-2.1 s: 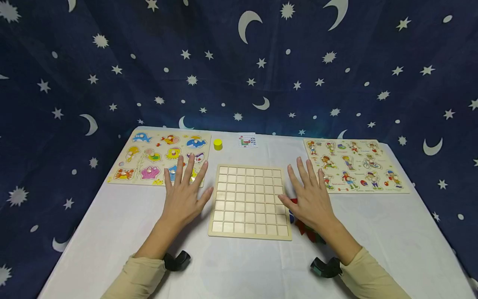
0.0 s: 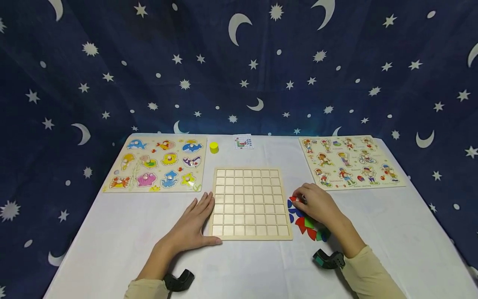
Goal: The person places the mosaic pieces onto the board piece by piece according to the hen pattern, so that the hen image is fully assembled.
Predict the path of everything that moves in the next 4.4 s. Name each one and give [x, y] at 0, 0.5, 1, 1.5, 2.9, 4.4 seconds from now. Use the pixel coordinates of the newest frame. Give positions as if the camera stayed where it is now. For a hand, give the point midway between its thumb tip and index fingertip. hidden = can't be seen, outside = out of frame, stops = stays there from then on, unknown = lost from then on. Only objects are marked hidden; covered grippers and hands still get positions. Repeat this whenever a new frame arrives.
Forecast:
red triangle mosaic piece: [293, 199] [292, 198] [285, 192] [249, 189] [220, 190] [221, 190]
right hand: [296, 201] [296, 199] [287, 193] [252, 191] [221, 191] [224, 191]

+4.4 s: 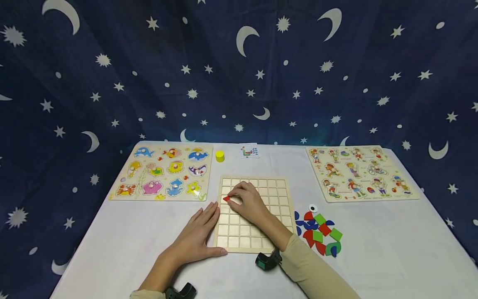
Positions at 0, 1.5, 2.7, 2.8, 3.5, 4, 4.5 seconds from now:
red quarter-circle mosaic piece: [308, 216] hidden [308, 214] [308, 214] [295, 202] stops
right hand: [229, 200] [271, 199] [312, 216] [311, 215] [298, 203] [296, 201] [297, 197]

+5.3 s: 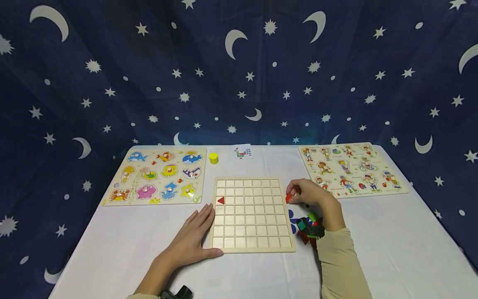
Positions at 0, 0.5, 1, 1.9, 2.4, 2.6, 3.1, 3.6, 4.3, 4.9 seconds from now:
red quarter-circle mosaic piece: [288, 198] [289, 195] [289, 194] [270, 179] [235, 185] [229, 188] [230, 191] stops
right hand: [291, 199] [290, 197] [290, 195] [274, 178] [239, 184] [232, 186] [233, 189] [231, 191] [231, 192] [227, 194]

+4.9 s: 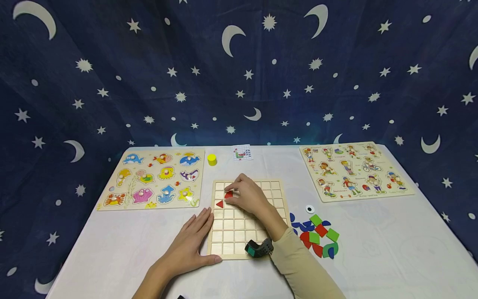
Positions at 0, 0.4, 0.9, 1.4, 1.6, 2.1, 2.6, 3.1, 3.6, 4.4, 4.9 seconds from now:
white eye mosaic piece with black dot: [309, 209] [309, 209] [309, 209] [309, 209] [309, 209] [309, 209] [310, 208] [303, 204] [296, 203] [291, 202] [290, 200]
right hand: [225, 197] [219, 205] [221, 205] [245, 188] [263, 190] [305, 201] [311, 211] [303, 206] [297, 206] [291, 205] [291, 203]

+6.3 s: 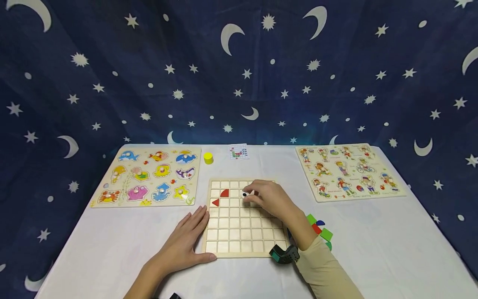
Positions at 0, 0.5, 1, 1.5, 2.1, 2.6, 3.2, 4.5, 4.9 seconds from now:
white eye mosaic piece with black dot: [245, 194] [223, 197] [225, 200] stops
right hand: [244, 197] [222, 199] [223, 201] stops

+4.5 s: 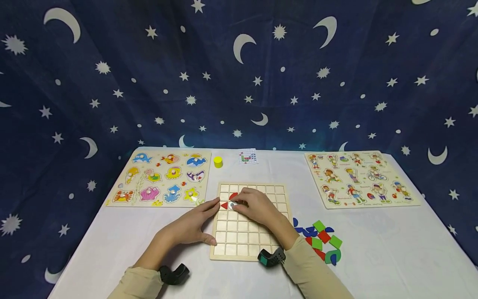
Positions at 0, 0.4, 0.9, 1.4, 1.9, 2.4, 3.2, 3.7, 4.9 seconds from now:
green square mosaic piece: [319, 226] [319, 226] [319, 226] [319, 226] [319, 226] [320, 225] [300, 214] [269, 212] [234, 215]
right hand: [233, 205] [233, 206] [236, 200] [288, 201] [321, 228] [321, 228] [303, 214] [271, 211] [237, 215]

